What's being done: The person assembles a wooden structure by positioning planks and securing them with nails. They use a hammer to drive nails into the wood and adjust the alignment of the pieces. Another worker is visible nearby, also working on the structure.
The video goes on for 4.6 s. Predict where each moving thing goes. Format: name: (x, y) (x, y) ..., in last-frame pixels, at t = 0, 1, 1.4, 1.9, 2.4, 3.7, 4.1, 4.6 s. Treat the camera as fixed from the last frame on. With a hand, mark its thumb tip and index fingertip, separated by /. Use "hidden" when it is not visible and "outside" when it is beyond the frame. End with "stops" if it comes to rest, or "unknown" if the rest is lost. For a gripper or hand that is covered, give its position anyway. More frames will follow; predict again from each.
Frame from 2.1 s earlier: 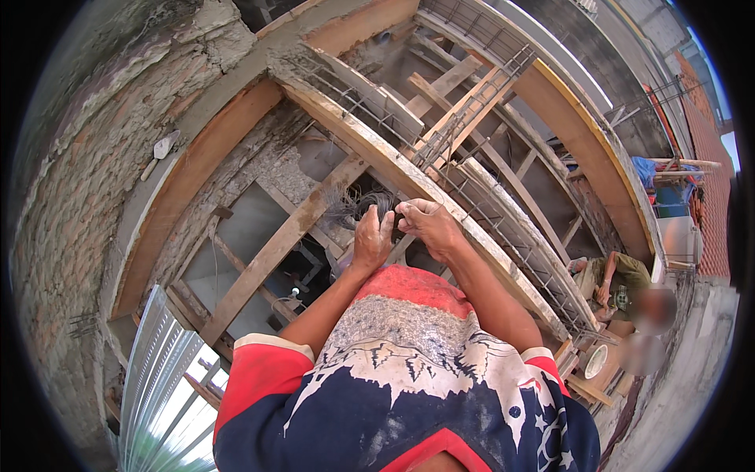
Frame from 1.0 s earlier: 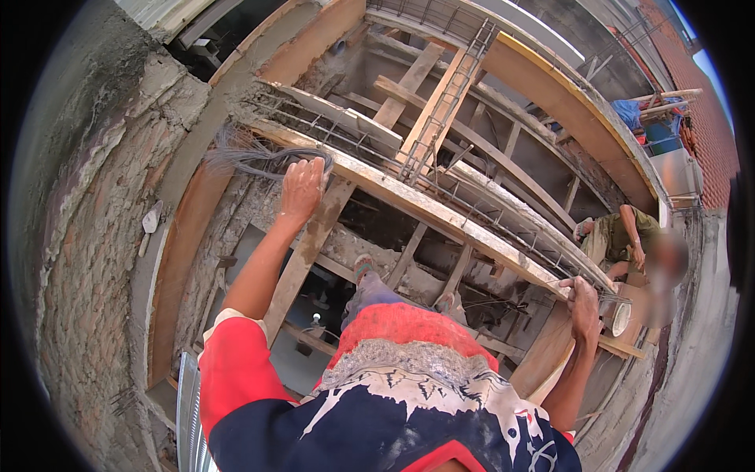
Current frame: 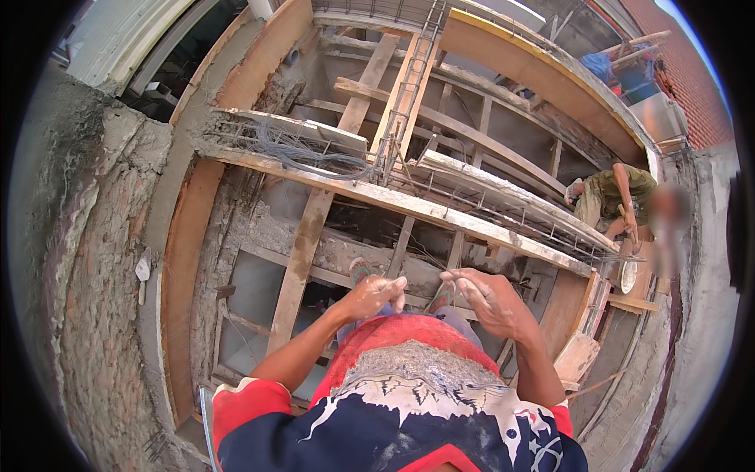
single strand of tie wire: (434, 296) (341, 282) (407, 179) (412, 204) (383, 211) (387, 217) (382, 214) (355, 216)
left hand: (401, 279)/(400, 303) (260, 187)/(280, 180) (378, 221)/(391, 220) (389, 211)/(402, 213) (368, 206)/(378, 208) (383, 227)/(394, 233) (375, 225)/(386, 233) (341, 205)/(353, 211)
right hand: (462, 281)/(447, 278) (386, 295)/(371, 285) (417, 100)/(396, 117) (425, 137)/(412, 154) (401, 145)/(395, 127) (399, 198)/(387, 184) (392, 198)/(380, 180) (362, 226)/(366, 177)

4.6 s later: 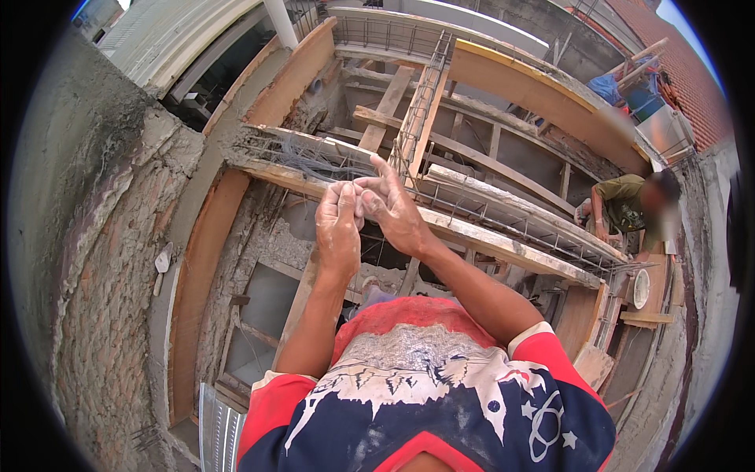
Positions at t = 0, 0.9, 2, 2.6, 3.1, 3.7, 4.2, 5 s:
single strand of tie wire: (359, 195) (371, 143) (386, 119) (296, 227) (376, 216) (352, 228) (366, 204) (402, 162)
left hand: (347, 183)/(357, 188) (219, 58)/(224, 67) (201, 104)/(207, 98) (183, 136)/(188, 132) (246, 163)/(263, 155) (261, 131)/(278, 121) (232, 123)/(249, 115) (290, 112)/(309, 107)
right hand: (363, 201)/(369, 168) (471, 223)/(470, 226) (527, 193)/(518, 196) (447, 319)/(446, 320) (441, 263)/(438, 255) (423, 293)/(419, 294) (468, 253)/(461, 258) (476, 200)/(512, 171)

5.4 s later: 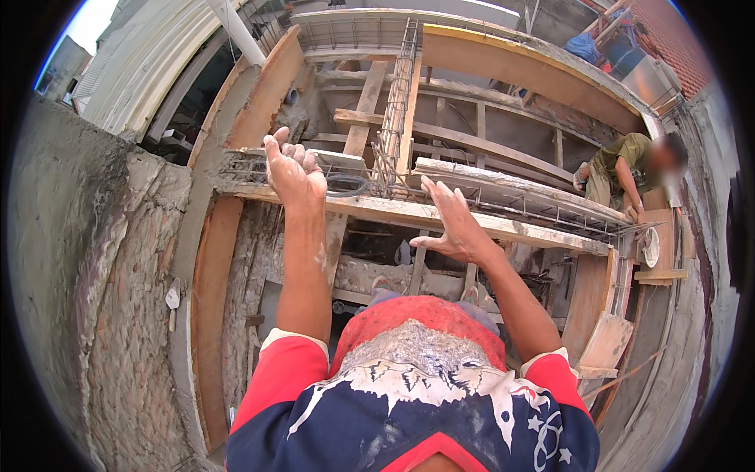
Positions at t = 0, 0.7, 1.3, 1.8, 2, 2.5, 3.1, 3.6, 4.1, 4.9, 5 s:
single strand of tie wire: (372, 171) (388, 159) (515, 194) (561, 212) (577, 209) (577, 213) (566, 233) (567, 249) (574, 251) (572, 210) (577, 208)
left hand: (267, 139)/(283, 130) (251, 118)/(269, 112) (484, 199)/(481, 206) (548, 215)/(547, 214) (567, 206)/(566, 205) (573, 204)/(572, 209) (571, 214)/(570, 216) (574, 222)/(574, 226) (575, 228)/(571, 229) (566, 207)/(564, 209) (570, 206)/(568, 208)
right hand: (414, 240)/(427, 178) (466, 192)/(457, 200) (490, 221)/(492, 194) (567, 221)/(568, 225) (584, 206)/(585, 209) (580, 212)/(580, 215) (581, 208)/(582, 214) (580, 206)/(580, 213) (572, 212)/(572, 218) (585, 208)/(583, 211) (585, 212)/(584, 214)

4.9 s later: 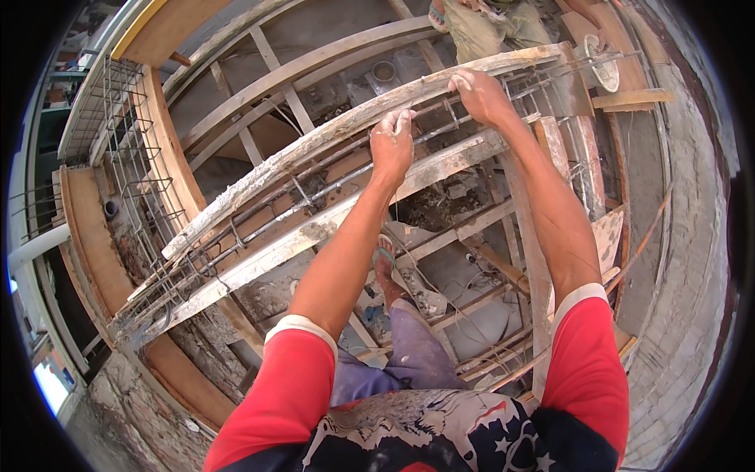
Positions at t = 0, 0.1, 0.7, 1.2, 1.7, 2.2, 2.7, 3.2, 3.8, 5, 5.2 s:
single strand of tie wire: (419, 112) (425, 105) (390, 143) (358, 179) (429, 264) (426, 250) (411, 241) (411, 240) (410, 250) stops
left hand: (404, 114)/(406, 115) (407, 112)/(411, 113) (455, 146)/(464, 150) (438, 242)/(438, 245) (393, 103)/(419, 91) (395, 81)/(412, 80) (395, 93)/(418, 89) (384, 172)/(392, 140) (394, 211)/(384, 179) (387, 222)/(386, 180) (390, 223)/(388, 182)
right hand: (452, 86)/(451, 90) (455, 91)/(458, 93) (453, 98)/(435, 111) (393, 103)/(387, 110) (393, 139)/(390, 144) (433, 160)/(411, 161) (439, 206)/(426, 215) (448, 217)/(440, 217) (555, 258)/(565, 251) (560, 244)/(564, 236) (564, 246)/(571, 239)

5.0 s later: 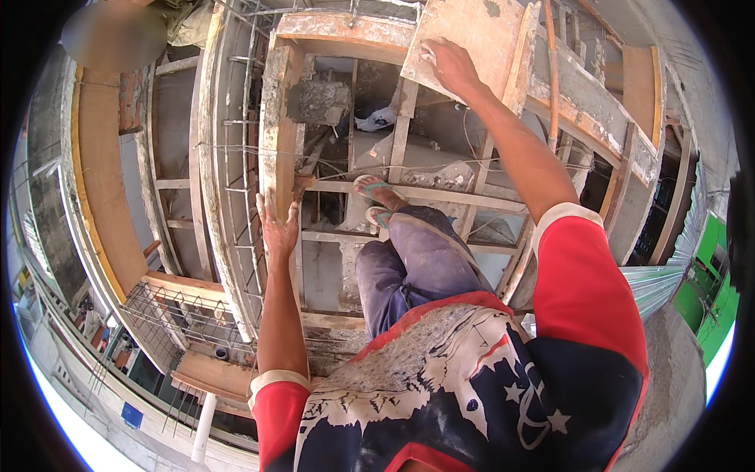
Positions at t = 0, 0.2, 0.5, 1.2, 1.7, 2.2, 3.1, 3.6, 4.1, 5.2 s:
stained plywood panel with batten: (474, 47) (474, 47) (474, 47) (474, 47) (474, 47) (474, 47) (475, 46) (573, 61) (574, 86) (464, 32)
left hand: (295, 204)/(268, 187) (297, 203)/(270, 186) (298, 204)/(271, 187) (329, 284)/(309, 279) (305, 256)/(273, 256) (304, 254)/(267, 251) (288, 259)/(266, 260) (285, 261)/(270, 259) (257, 230)/(244, 229) (310, 15)/(279, 13)
right hand: (428, 56)/(426, 46) (432, 55)/(432, 41) (414, 205)/(410, 190) (410, 227)/(410, 218) (429, 201)/(429, 198) (491, 154)/(499, 147) (497, 91)/(522, 89) (577, 114)/(590, 122) (579, 125)/(577, 132) (516, 83)/(538, 72)

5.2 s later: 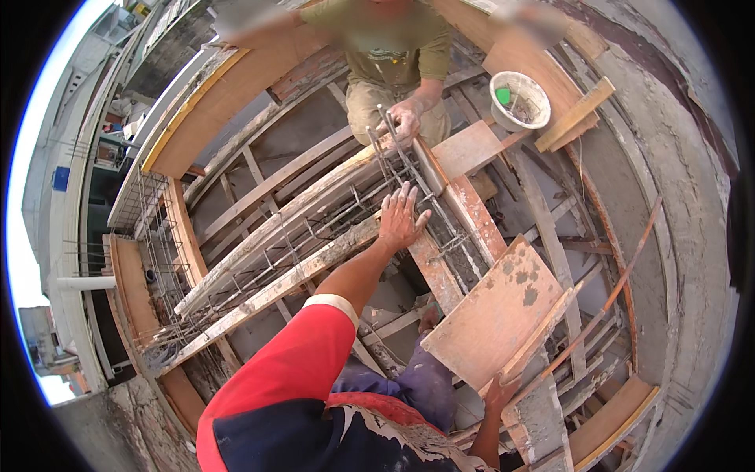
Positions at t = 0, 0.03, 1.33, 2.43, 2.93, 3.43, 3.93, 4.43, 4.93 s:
stained plywood panel with batten: (501, 316) (502, 317) (528, 217) stops
left hand: (429, 214)/(417, 188) (432, 213)/(420, 188) (422, 213)/(419, 205) stops
right hand: (496, 374)/(521, 377) (496, 375)/(520, 378) (526, 120)/(529, 121) (523, 116)/(525, 116) (521, 117)/(522, 119) (533, 120)/(534, 116) (528, 115)/(525, 114) (528, 117)/(525, 116) (543, 112)/(543, 113)

